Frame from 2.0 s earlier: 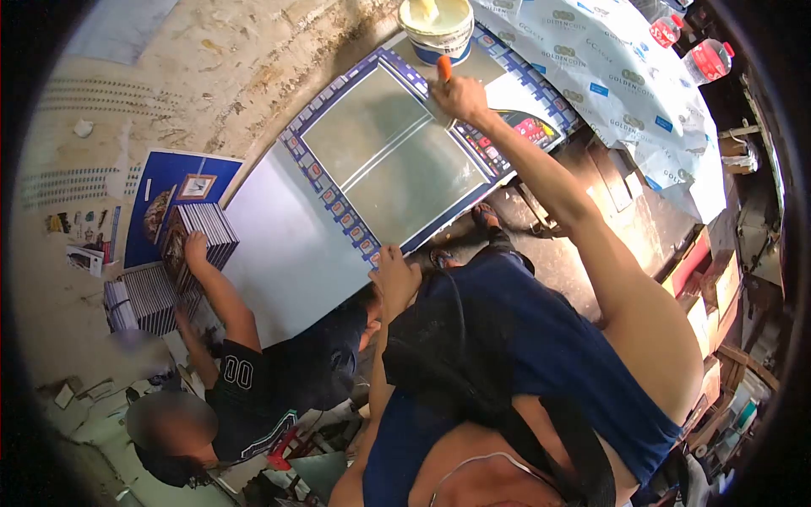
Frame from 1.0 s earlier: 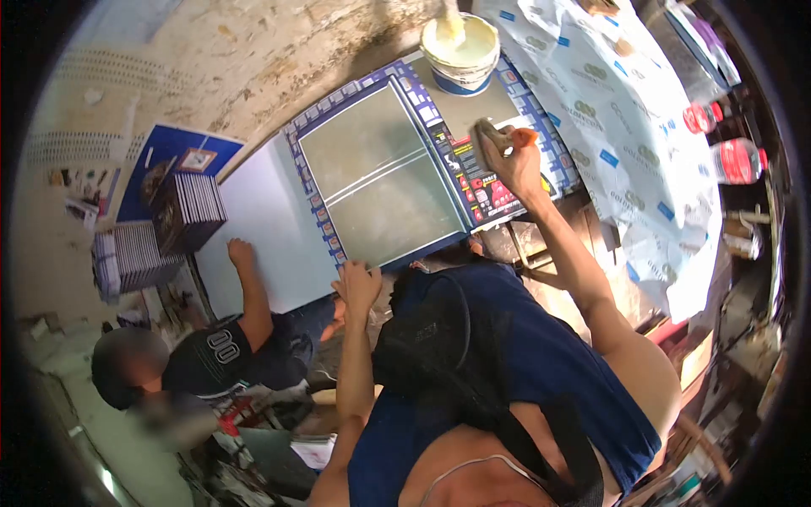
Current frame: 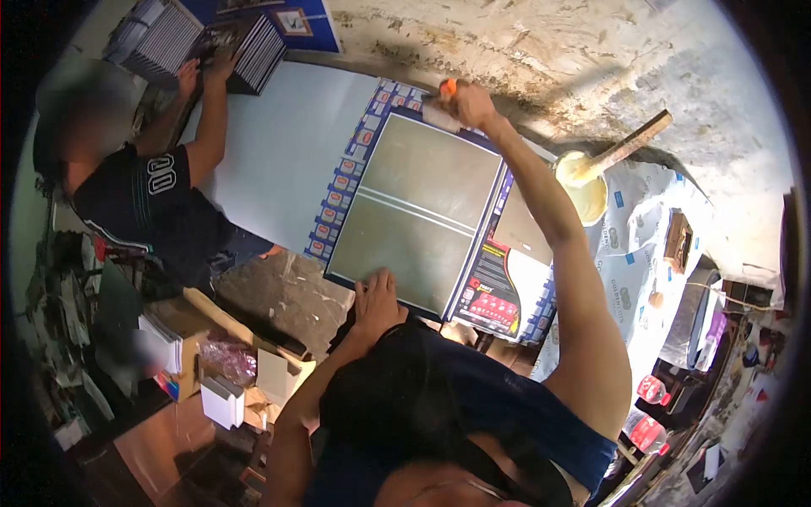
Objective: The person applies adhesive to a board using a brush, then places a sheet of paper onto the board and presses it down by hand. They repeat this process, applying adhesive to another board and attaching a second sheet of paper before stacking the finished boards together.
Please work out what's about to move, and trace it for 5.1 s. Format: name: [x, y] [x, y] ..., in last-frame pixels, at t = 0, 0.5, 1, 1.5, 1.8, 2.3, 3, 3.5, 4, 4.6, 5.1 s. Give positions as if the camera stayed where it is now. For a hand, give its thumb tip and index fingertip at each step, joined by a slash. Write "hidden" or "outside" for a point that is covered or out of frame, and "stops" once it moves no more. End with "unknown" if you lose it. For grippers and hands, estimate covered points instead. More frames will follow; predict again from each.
orange-handled glue brush: [444, 104] [370, 121] [489, 257] [546, 302] [449, 190] [466, 191] [462, 431] [457, 395] [551, 391] [607, 190] [620, 178]
grey cover board with blue border: [417, 212] [417, 212] [417, 212] [416, 212] [397, 203] [388, 208] [342, 196] [297, 186] [257, 187] [347, 226] [347, 226]
left hand: [399, 308]/[390, 276] [399, 307]/[387, 276] [399, 306]/[390, 277] [360, 188]/[356, 192] [345, 181]/[342, 187] [341, 180]/[338, 189] [309, 168]/[309, 173] [283, 160]/[282, 166] [264, 152]/[259, 146] [299, 202]/[304, 200] [312, 204]/[315, 200]
right hand: [441, 113]/[445, 108] [372, 137]/[375, 132] [494, 272]/[495, 254] [545, 304]/[550, 291] [428, 188]/[444, 184] [461, 189]/[472, 197] [468, 419]/[471, 422] [452, 388]/[465, 391] [555, 404]/[555, 391] [608, 185]/[613, 191] [621, 166]/[615, 178]

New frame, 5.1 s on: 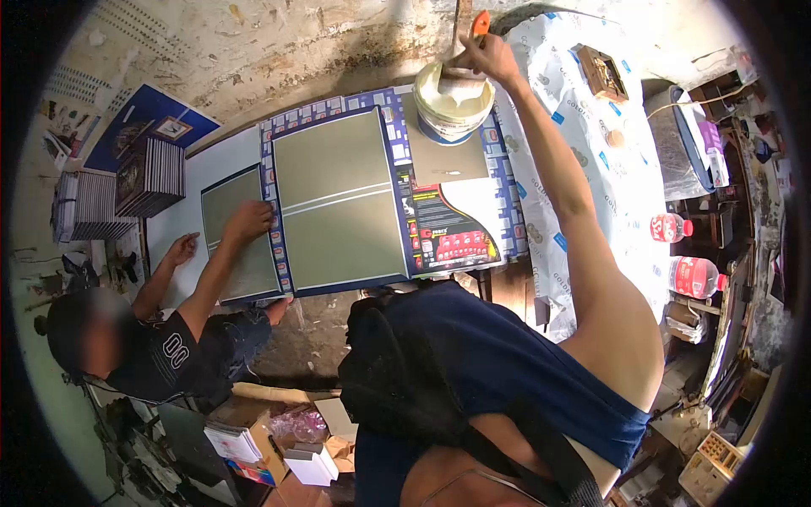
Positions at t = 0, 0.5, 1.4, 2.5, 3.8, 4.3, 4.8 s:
orange-handled glue brush: [470, 53] [458, 53] [352, 144] [374, 269] [348, 79] [307, 86] [262, 128]
left hand: [256, 252]/[260, 248] [305, 358]/[305, 352] [320, 298]/[299, 261] [318, 296]/[298, 263] [336, 297]/[302, 267] [352, 287]/[302, 277] [348, 288]/[299, 275]
right hand: [458, 43]/[468, 57] [445, 42]/[459, 52] [336, 147]/[352, 146] [364, 265]/[382, 265] [348, 89]/[351, 85] [306, 101]/[314, 92] [261, 138]/[267, 125]

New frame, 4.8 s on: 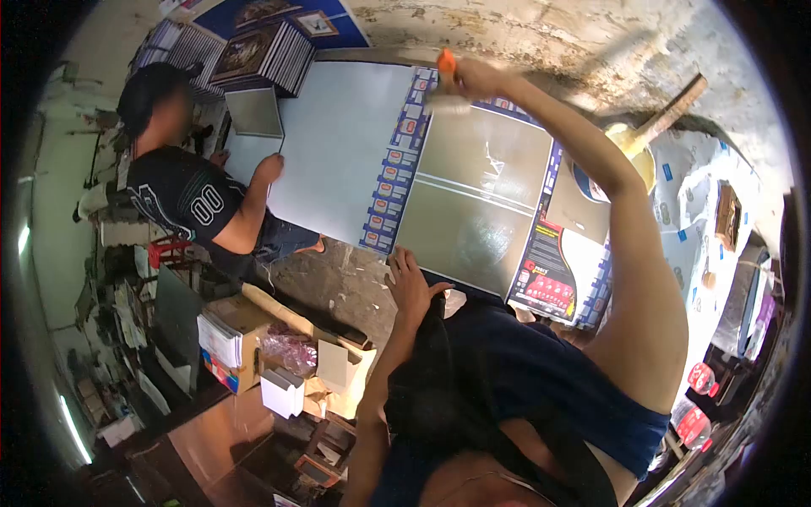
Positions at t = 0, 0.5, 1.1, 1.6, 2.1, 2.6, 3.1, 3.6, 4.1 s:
orange-handled glue brush: [447, 86] [427, 135] [418, 125] [470, 202] [445, 207] [547, 208] [562, 115] [476, 53] [421, 169]
right hand: [443, 97]/[452, 85] [419, 135]/[434, 122] [421, 134]/[421, 125] [473, 204]/[474, 194] [446, 211]/[452, 202] [538, 203]/[542, 214] [563, 116]/[565, 115] [470, 74]/[477, 69] [419, 165]/[422, 154]

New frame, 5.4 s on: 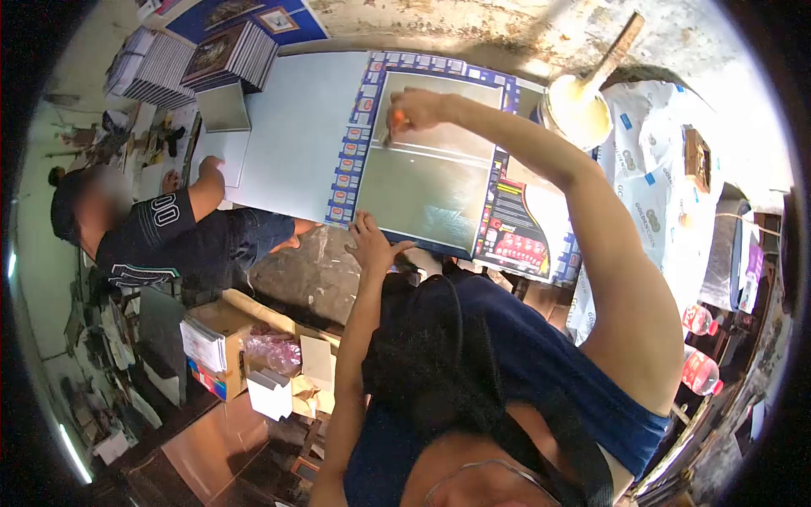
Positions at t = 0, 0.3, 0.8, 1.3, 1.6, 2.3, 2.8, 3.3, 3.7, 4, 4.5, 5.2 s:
orange-handled glue brush: [394, 124] [497, 167] [501, 228] [419, 189] [376, 117] [363, 174] [361, 203] [333, 254] [339, 231] [375, 177] [353, 241] [369, 173]
left hand: [413, 245]/[366, 213] [412, 245]/[365, 214] [410, 245]/[366, 215] [397, 73]/[397, 81] [427, 78]/[423, 79] [426, 89]/[429, 78] [394, 128]/[405, 102] [394, 126]/[407, 101] [396, 127]/[410, 101] [396, 127]/[408, 103] [395, 126]/[406, 103] [399, 123]/[416, 92]
right hand: [408, 134]/[400, 125] [506, 166]/[501, 157] [502, 237]/[496, 231] [407, 194]/[411, 182] [373, 128]/[370, 119] [361, 175]/[356, 165] [360, 217]/[356, 199] [351, 253]/[342, 235] [344, 236]/[335, 224] [373, 186]/[370, 177] [352, 260]/[348, 240] [370, 186]/[365, 166]

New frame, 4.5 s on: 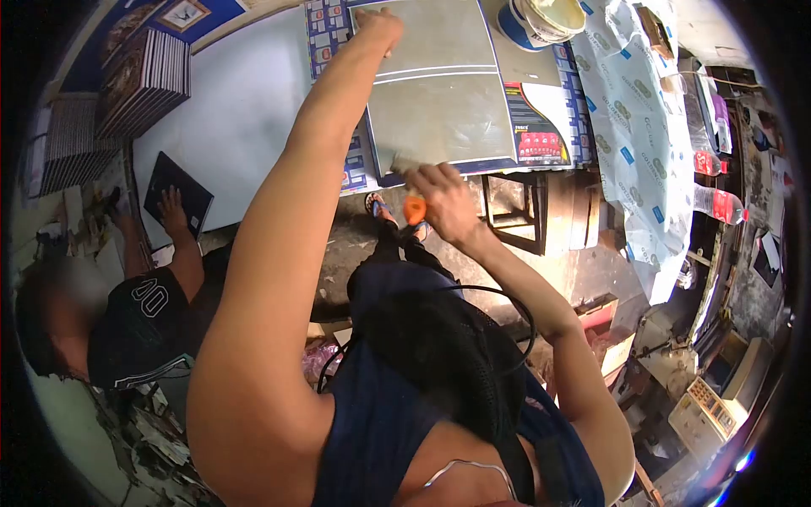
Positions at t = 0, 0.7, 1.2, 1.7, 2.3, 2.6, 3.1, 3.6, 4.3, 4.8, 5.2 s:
orange-handled glue brush: [411, 188] [401, 102] [513, 201] [472, 164] [500, 118] [442, 127] [522, 146] [469, 62] [542, 131] [487, 31] [445, 5]
left hand: [383, 56]/[384, 32] [381, 55]/[385, 20] [390, 64]/[391, 35] [394, 200]/[388, 171] [393, 200]/[386, 170] [393, 198]/[385, 171] [399, 201]/[387, 171] [410, 192]/[389, 171] [409, 183]/[388, 168] [475, 161]/[463, 140] [478, 165]/[461, 141]
right hand: [418, 210]/[405, 189] [407, 117]/[395, 96] [502, 205]/[499, 194] [466, 158]/[478, 166] [480, 114]/[491, 124] [438, 127]/[451, 125] [525, 139]/[538, 146] [459, 67]/[471, 73] [540, 127]/[544, 127] [495, 31]/[493, 23] outside

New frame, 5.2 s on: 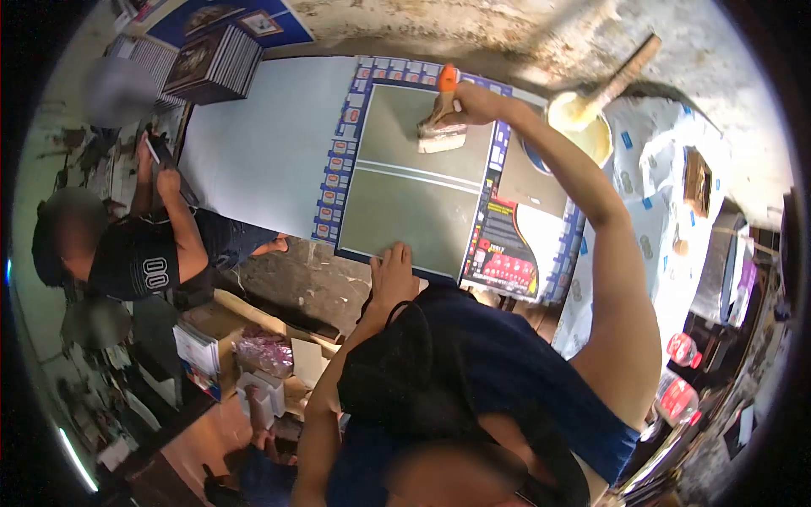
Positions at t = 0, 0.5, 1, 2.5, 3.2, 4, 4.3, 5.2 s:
orange-handled glue brush: [444, 114] [341, 57] [316, 137] [491, 321] [511, 341] [597, 123] [588, 125] [593, 116]
grey cover board with blue border: [419, 176] [419, 176] [419, 176] [409, 174] [284, 171] [295, 173] stops
left hand: [411, 276]/[406, 249] [412, 275]/[403, 247] [395, 251]/[369, 231] [360, 154]/[357, 155] [257, 157]/[253, 152] [296, 273]/[294, 267] [310, 301]/[309, 298] [316, 313]/[317, 313]
right hand: [444, 109]/[447, 100] [342, 77]/[353, 60] [324, 149]/[321, 139] [480, 334]/[495, 314] [511, 347]/[521, 343] [580, 130]/[595, 126] [577, 132]/[588, 126] [589, 108]/[596, 115]

